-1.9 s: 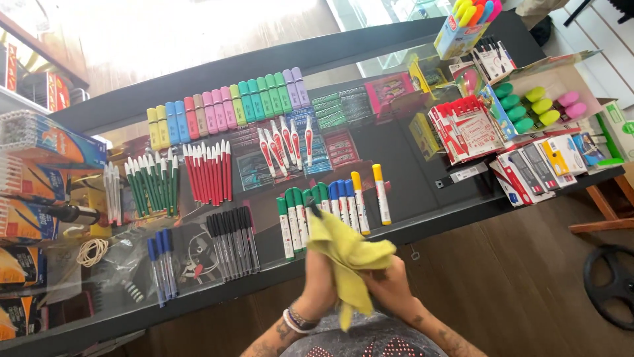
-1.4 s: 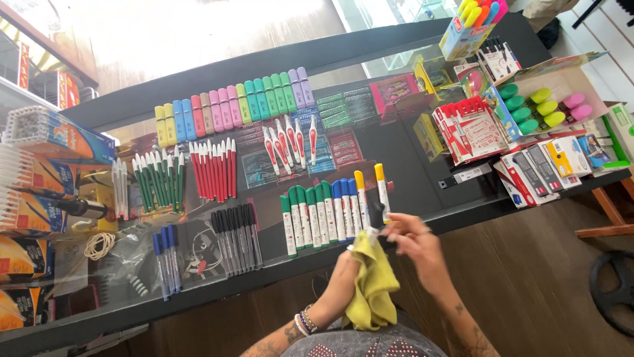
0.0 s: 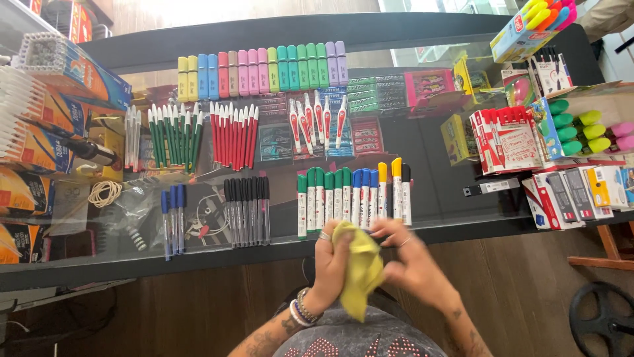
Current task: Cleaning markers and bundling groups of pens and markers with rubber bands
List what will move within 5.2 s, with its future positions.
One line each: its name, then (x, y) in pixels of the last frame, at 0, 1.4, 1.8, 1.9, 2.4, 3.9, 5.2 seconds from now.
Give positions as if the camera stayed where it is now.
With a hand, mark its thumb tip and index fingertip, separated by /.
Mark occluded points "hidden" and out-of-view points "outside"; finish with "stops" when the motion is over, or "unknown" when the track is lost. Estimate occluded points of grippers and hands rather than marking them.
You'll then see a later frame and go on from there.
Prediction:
yellow cleaning cloth: (361, 268) (441, 99) stops
beige rubber band: hidden hidden hidden hidden hidden (26, 190) (59, 202)
left hand: (351, 234)/(351, 238) (278, 262)/(283, 227) (231, 240)/(225, 225) (188, 225)/(185, 237) (110, 191)/(96, 196) (16, 188)/(10, 187) (63, 192)/(53, 195)
right hand: (380, 264)/(371, 227) (361, 224)/(344, 203) (262, 219)/(289, 175) (256, 230)/(269, 199) (221, 265)/(232, 272) (169, 262)/(180, 267) (146, 260)/(145, 252)

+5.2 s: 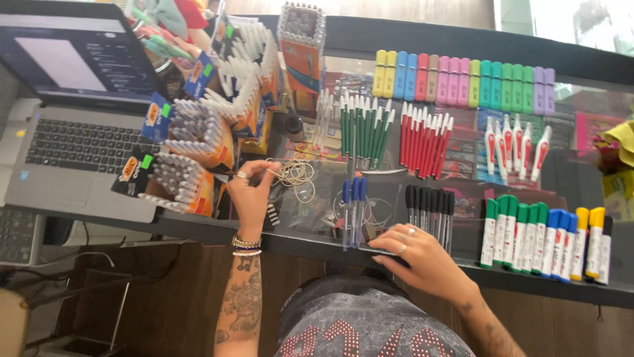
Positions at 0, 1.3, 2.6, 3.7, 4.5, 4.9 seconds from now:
bunch of red pens with white caps: (425, 141) (433, 130) (467, 143) (463, 151) (472, 146) (465, 143)
beige rubber band: (278, 174) (271, 162) hidden hidden hidden hidden
left hand: (283, 165)/(276, 166) (279, 163)/(263, 150) (498, 164)/(490, 140) (470, 166)/(471, 150) (473, 158)/(470, 144) (465, 160)/(461, 147)
right hand: (377, 257)/(372, 248) (425, 141)/(453, 124) (441, 155)/(459, 137) (441, 152)/(460, 145) (451, 147)/(488, 110) (450, 133)/(473, 126)

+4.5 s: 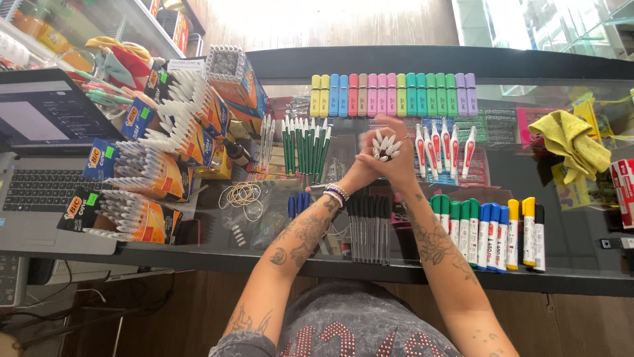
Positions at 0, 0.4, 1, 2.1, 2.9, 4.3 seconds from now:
bunch of red pens with white caps: (385, 150) (384, 148) (396, 150) (402, 195) (395, 204) (406, 203)
beige rubber band: hidden hidden hidden hidden (356, 181) (357, 194)
left hand: (393, 161)/(390, 148) (386, 163)/(382, 152) (398, 160)/(394, 152) (366, 171)/(386, 160) (328, 187)/(363, 174) (340, 188)/(353, 175)
right hand: (357, 154)/(379, 118) (366, 140)/(382, 132) (382, 138)/(394, 135) (384, 186)/(414, 175) (378, 181)/(402, 185) (400, 179)/(408, 189)

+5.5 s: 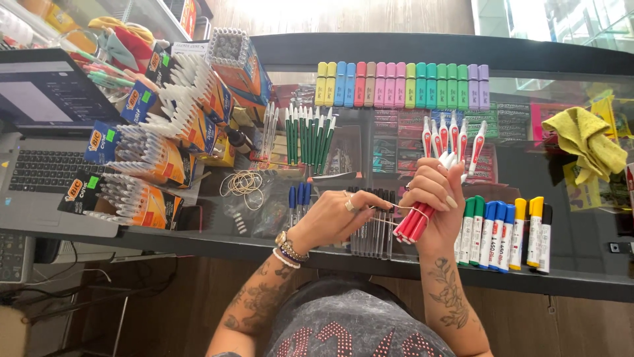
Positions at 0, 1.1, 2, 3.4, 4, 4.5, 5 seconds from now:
bunch of red pens with white caps: (427, 200) (412, 211) (403, 216) (408, 203) (402, 205) (382, 232) (407, 213)
beige rubber band: (414, 210) (381, 208) (387, 233) hidden (374, 223) (377, 226) (380, 229)
left hand: (372, 211)/(384, 202) (395, 216)/(398, 212) (355, 206)/(368, 207) (387, 228)/(389, 206) (390, 236)/(368, 241) (400, 264)/(383, 263) (401, 245)/(378, 253)
right hand: (462, 164)/(446, 173) (406, 199)/(414, 202) (413, 186)/(409, 193) (385, 196)/(397, 197) (394, 202)/(417, 164) (372, 218)/(380, 213) (416, 189)/(428, 187)

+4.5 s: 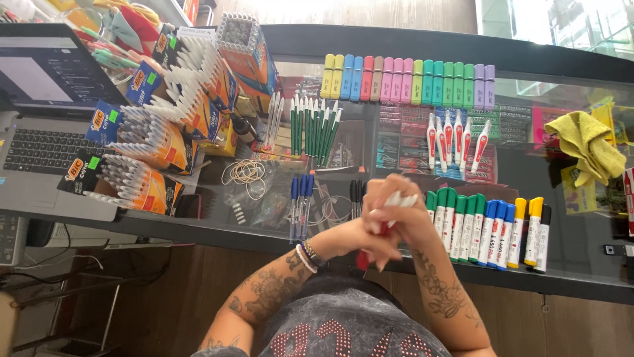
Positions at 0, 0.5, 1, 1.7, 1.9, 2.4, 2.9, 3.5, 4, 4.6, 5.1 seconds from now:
bunch of red pens with white caps: (384, 226) (410, 208) (408, 215) (389, 179) (380, 159) (364, 144) (366, 144) (363, 154) (365, 157) (394, 155) (388, 162)
beige rubber band: (380, 220) (384, 223) (376, 232) (375, 180) hidden hidden hidden hidden hidden hidden hidden
left hand: (401, 259)/(384, 258) (403, 240)/(379, 247) (398, 255)/(381, 254) (392, 203)/(385, 200) (384, 165)/(388, 155) (380, 151)/(380, 140) (375, 163)/(379, 156) (378, 162)/(373, 159) (382, 165)/(377, 165) (395, 173)/(382, 173) (400, 184)/(389, 188)
right hand: (376, 211)/(384, 206) (421, 183)/(433, 182) (402, 202)/(415, 198) (379, 185)/(401, 146) (354, 158)/(374, 131) (347, 146)/(348, 135) (347, 152)/(340, 141) (335, 157)/(353, 149) (347, 171)/(371, 161) (373, 141)/(399, 138) (367, 162)/(401, 131)

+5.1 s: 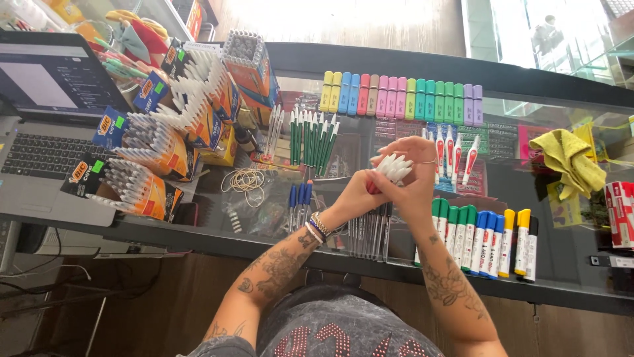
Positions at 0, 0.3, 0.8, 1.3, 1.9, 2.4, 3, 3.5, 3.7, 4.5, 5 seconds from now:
bunch of red pens with white caps: (387, 173) (395, 190) (344, 194) (200, 190) (203, 201) stops
bunch of green pens with white caps: (313, 141) (313, 141) (313, 141) (313, 141) (313, 141) (308, 140) (316, 132) (353, 123) (366, 130) (367, 148) (365, 144)
beige rubber band: hidden hidden hidden hidden hidden (245, 188) (254, 189) (242, 177) (241, 175) hidden hidden
left hand: (397, 195)/(387, 199) (398, 219)/(404, 210) (341, 226)/(338, 209) (203, 208)/(186, 190) (258, 190)/(253, 190) (252, 180)/(247, 180) (262, 188)/(258, 186) (235, 172)/(231, 167) (238, 168)/(239, 162) (319, 177)/(331, 156) (371, 170)/(366, 150)
right hand: (368, 173)/(400, 143) (362, 192)/(380, 188) (337, 225)/(347, 194) (346, 238)/(344, 222) (347, 250)/(342, 238) (285, 146)/(319, 114) (321, 141)/(333, 127) (337, 131)/(340, 123) (345, 132)/(353, 125) (338, 148)/(353, 149) (340, 149)/(357, 138)

